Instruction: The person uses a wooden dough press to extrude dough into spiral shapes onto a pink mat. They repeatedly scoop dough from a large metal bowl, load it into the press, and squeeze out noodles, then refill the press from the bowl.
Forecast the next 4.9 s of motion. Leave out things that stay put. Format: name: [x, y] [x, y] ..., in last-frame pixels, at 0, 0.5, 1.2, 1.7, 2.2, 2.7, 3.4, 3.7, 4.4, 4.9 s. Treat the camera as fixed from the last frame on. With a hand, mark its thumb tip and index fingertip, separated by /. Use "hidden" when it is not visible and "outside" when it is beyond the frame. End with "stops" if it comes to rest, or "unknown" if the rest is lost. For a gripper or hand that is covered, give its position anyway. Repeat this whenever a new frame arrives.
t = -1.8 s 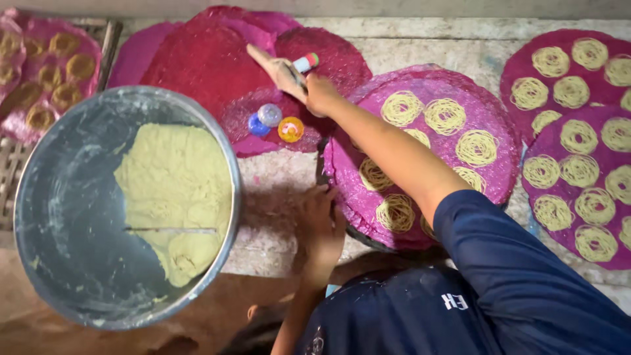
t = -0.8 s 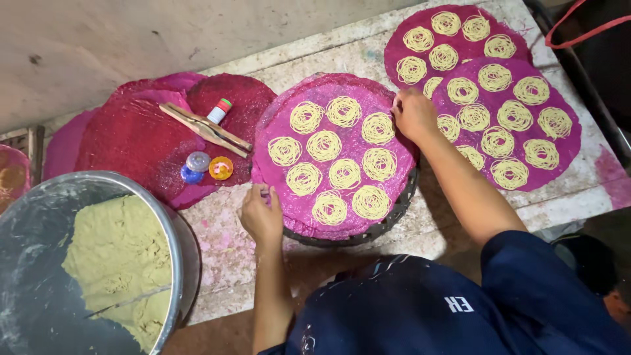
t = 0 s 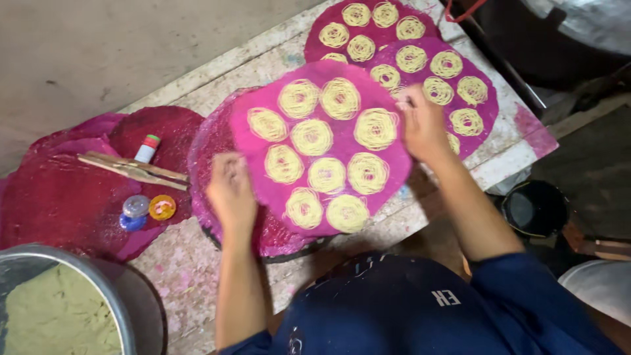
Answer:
wooden dough press: [135, 169] [135, 169] [135, 169] [137, 175] outside outside outside outside outside outside
pink mat full of dough spirals: [323, 150] [413, 136] [375, 164] hidden hidden hidden hidden hidden hidden hidden
left hand: [243, 163]/[243, 160] [345, 126]/[336, 116] [198, 330]/[187, 325] outside outside outside outside outside outside outside
right hand: [404, 104]/[403, 99] [509, 109]/[513, 104] [215, 196]/[208, 189] [145, 188]/[151, 159] outside/[106, 340] outside outside outside outside outside

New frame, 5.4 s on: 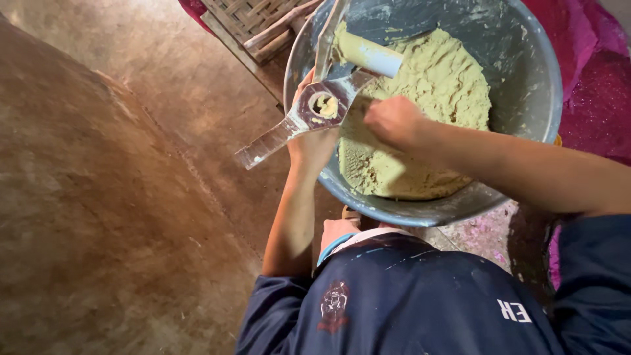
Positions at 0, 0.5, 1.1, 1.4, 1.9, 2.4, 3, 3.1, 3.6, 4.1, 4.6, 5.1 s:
wooden dough press: [323, 94] [325, 90] [366, 128] [383, 131] [381, 135] [374, 133] [369, 127] [350, 107] [358, 94] [355, 108] [358, 76] [372, 117]
thin wooden scooping stick: hidden hidden [461, 137] [486, 133] [480, 156] [485, 134] [471, 149] [512, 135] [433, 131] [504, 75] [423, 119] [489, 108]
left hand: [342, 105]/[320, 70] [342, 103]/[322, 67] [379, 138]/[368, 93] [400, 153]/[402, 128] [397, 158]/[400, 129] [390, 157]/[386, 121] [372, 137]/[371, 100] [367, 124]/[356, 85] [373, 111]/[346, 63] [340, 145]/[345, 128] [374, 123]/[375, 100] [388, 142]/[376, 83]
right hand: [384, 129]/[385, 123] [402, 171]/[399, 170] [483, 145]/[453, 130] [452, 143]/[444, 137] [431, 162]/[435, 154] [453, 158]/[448, 147] [441, 152]/[433, 134] [468, 145]/[450, 122] [439, 160]/[427, 129] [525, 111]/[508, 74] [428, 128]/[426, 98] [500, 120]/[481, 98]

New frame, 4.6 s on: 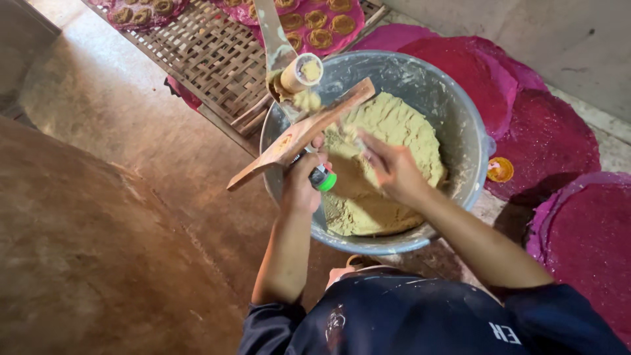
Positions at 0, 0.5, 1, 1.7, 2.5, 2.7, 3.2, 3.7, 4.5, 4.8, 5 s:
wooden dough press: [298, 123] [316, 153] [316, 144] [448, 224] [575, 246] [597, 267] [572, 240] [581, 237] [604, 218] [586, 216] [597, 208]
thin wooden scooping stick: [360, 146] [411, 126] [372, 136] [401, 171] stops
left hand: [320, 158]/[318, 139] [335, 171]/[312, 125] [338, 164]/[291, 121] [427, 256]/[431, 222] [560, 278]/[587, 238] [521, 192]/[584, 164] [500, 162]/[515, 167] [506, 153]/[524, 160] [532, 137]/[568, 147] [517, 196]/[525, 200] [500, 228]/[507, 208]
right hand: [368, 152]/[359, 129] [423, 134]/[405, 120] [402, 143]/[378, 123] [531, 184]/[473, 137] outside/[604, 286] outside/[609, 328] [626, 277]/[591, 296] outside/[613, 307] outside/[630, 280] outside/[616, 268] outside/[620, 265]

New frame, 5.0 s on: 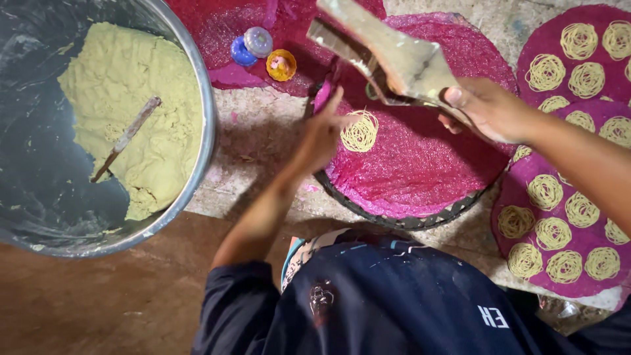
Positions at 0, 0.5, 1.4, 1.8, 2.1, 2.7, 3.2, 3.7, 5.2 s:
wooden dough press: [402, 65] [417, 88] [406, 59] [404, 62] [406, 39] [447, 27] [427, 37] [422, 28] [487, 7]
left hand: [343, 121]/[345, 97] [300, 11]/[345, 6] outside/[325, 6] outside/[324, 7] outside [361, 89]/[356, 56] outside outside [382, 64]/[389, 51]
right hand: [452, 93]/[439, 112] [463, 95]/[449, 135] [446, 66]/[454, 102] [446, 69]/[454, 107] [452, 51]/[453, 81] [486, 48]/[475, 84] [464, 48]/[464, 68] [465, 33]/[470, 69] [518, 44]/[506, 71]

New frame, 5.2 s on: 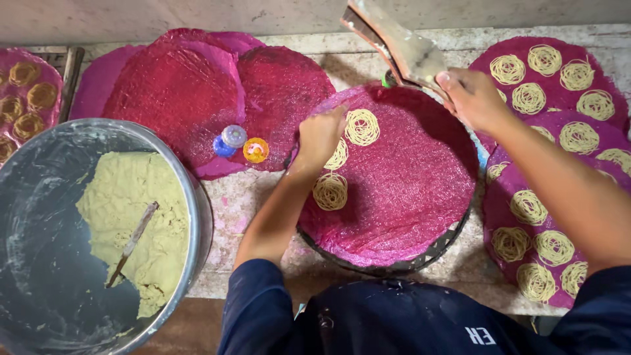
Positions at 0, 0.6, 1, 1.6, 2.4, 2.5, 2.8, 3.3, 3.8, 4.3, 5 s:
wooden dough press: [406, 55] [348, 132] outside [88, 289] outside outside outside outside [34, 293] [61, 280] [57, 281]
thin wooden scooping stick: [132, 244] [132, 244] [132, 244] [121, 239] [108, 235] [111, 247] [121, 250] [161, 244] [122, 224] [69, 225] [75, 228]
left hand: [342, 116]/[345, 104] [353, 168]/[360, 144] outside/[309, 327] [101, 319]/[116, 300] [30, 297]/outside [27, 299]/outside [26, 299]/outside [23, 300]/outside [62, 285]/[15, 271] [93, 277]/[60, 257] [82, 277]/[34, 256]
right hand: [441, 77]/[444, 98] [411, 182]/[423, 145] [346, 349]/[331, 314] [106, 198]/[76, 226] [128, 224]/[118, 217] [120, 236]/[113, 234] [130, 242]/[125, 238] [176, 233]/[156, 251] [112, 228]/[125, 226] [80, 244]/[75, 242] [72, 255]/[60, 251]

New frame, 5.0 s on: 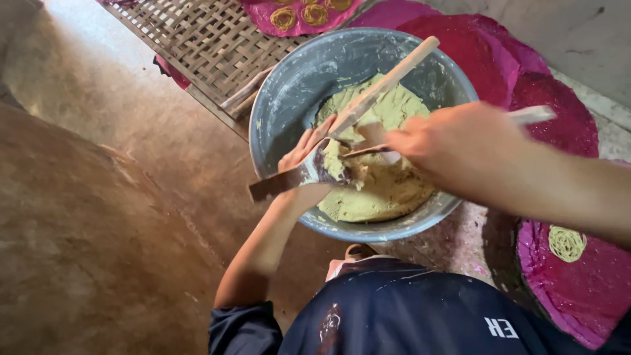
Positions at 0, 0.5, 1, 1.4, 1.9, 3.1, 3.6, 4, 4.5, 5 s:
wooden dough press: [327, 153] [316, 144] [297, 123] [302, 115] [294, 106] [510, 270] [593, 263] outside [606, 252] [592, 226]
thin wooden scooping stick: [434, 135] [431, 125] [367, 127] [377, 134] [405, 105] [337, 141] stops
dark pink round mesh mat: [582, 266] [582, 266] [582, 266] [582, 266] [582, 266] [582, 266] [582, 266] [532, 225] [594, 267] [594, 267]
black round perforated tray: [570, 271] [570, 271] [570, 271] [570, 271] [570, 271] [570, 271] [570, 271] [521, 234] [586, 271] [586, 271]
left hand: [341, 164]/[338, 122] [326, 151]/[320, 116] [319, 130]/[292, 95] [319, 132]/[306, 100] [303, 139]/[303, 113] [496, 280]/[498, 264] [545, 277]/[551, 244] [449, 227]/[447, 199] [547, 159]/[610, 160] [541, 155]/[559, 155]
right hand: [412, 153]/[397, 141] [434, 141]/[416, 134] [389, 143]/[372, 126] [383, 152]/[367, 132] [412, 122]/[395, 104] [585, 314]/[610, 298] outside/[583, 315] outside outside/[591, 311] outside/[599, 293]

